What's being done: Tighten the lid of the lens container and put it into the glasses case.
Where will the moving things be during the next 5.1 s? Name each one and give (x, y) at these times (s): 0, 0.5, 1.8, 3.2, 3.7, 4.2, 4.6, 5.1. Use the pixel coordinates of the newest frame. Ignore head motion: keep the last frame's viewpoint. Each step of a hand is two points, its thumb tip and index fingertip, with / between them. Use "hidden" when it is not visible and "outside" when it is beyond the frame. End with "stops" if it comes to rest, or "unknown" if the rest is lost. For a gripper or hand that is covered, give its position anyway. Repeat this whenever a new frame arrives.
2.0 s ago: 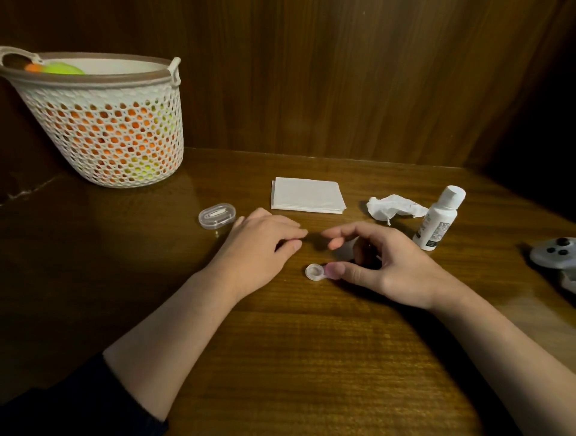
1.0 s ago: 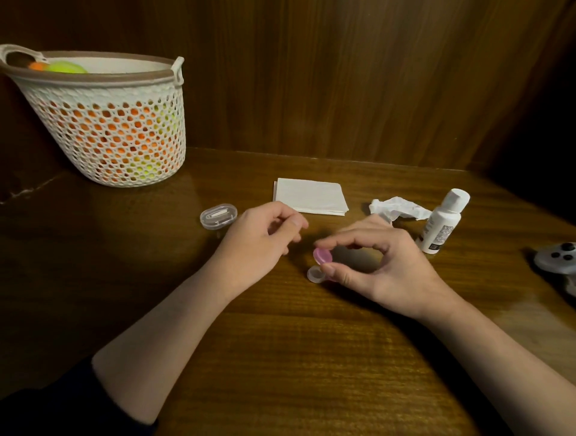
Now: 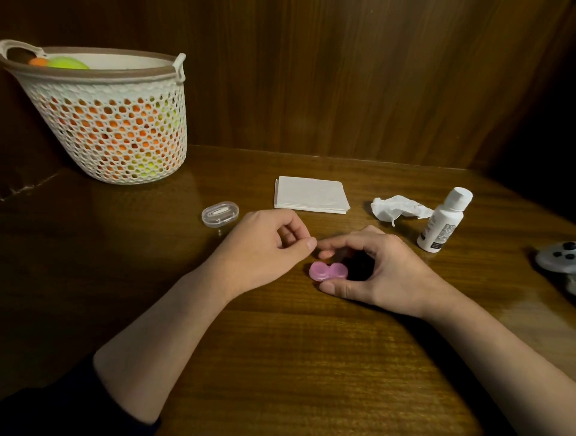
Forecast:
left hand: (314, 242)/(312, 243) (333, 280)/(327, 263) (332, 276)/(322, 265) (334, 277)/(324, 266) (331, 274)/(320, 260) (330, 276)/(324, 259) (325, 274)/(327, 264) (332, 269)/(318, 258)
right hand: (322, 289)/(314, 251) (333, 279)/(330, 264) (336, 279)/(333, 261) stops

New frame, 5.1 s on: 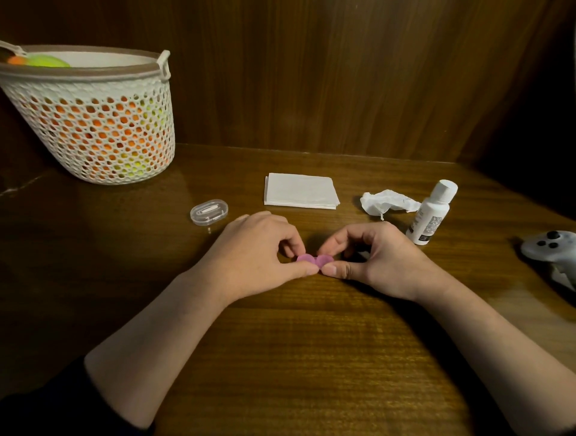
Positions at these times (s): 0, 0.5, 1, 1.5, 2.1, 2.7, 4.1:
round pink screw lid: (306, 260) (305, 262) (304, 264) (275, 268) stops
pink twin-well contact lens container: (316, 263) (315, 264) (313, 263) (285, 269) stops
clear oval hinged case: (209, 212) (209, 212) (209, 212) (239, 219) (276, 227) (281, 221) (284, 217)
left hand: (321, 264)/(308, 253) (315, 266)/(312, 260) (314, 245)/(308, 231) (229, 226)/(228, 183) (276, 237)/(280, 200) (282, 227)/(281, 202) (276, 226)/(265, 184)
right hand: (324, 270)/(321, 254) (324, 272)/(322, 259) (322, 270)/(318, 254) (291, 278)/(288, 266) (307, 231)/(302, 213) (296, 229)/(283, 213) (315, 198)/(324, 194)

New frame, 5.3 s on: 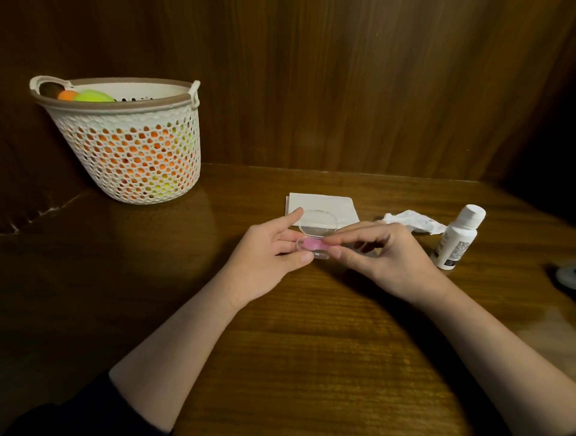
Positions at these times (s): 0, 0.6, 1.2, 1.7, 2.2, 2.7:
left hand: (307, 257)/(299, 206) (309, 256)/(300, 206) (312, 254)/(307, 207) (316, 250)/(312, 228) (312, 250)/(311, 237) (311, 251)/(312, 241)
right hand: (333, 252)/(323, 237) (330, 254)/(320, 240) (326, 256)/(340, 196) (324, 259)/(324, 233) (322, 255)/(324, 236) (321, 260)/(323, 242)

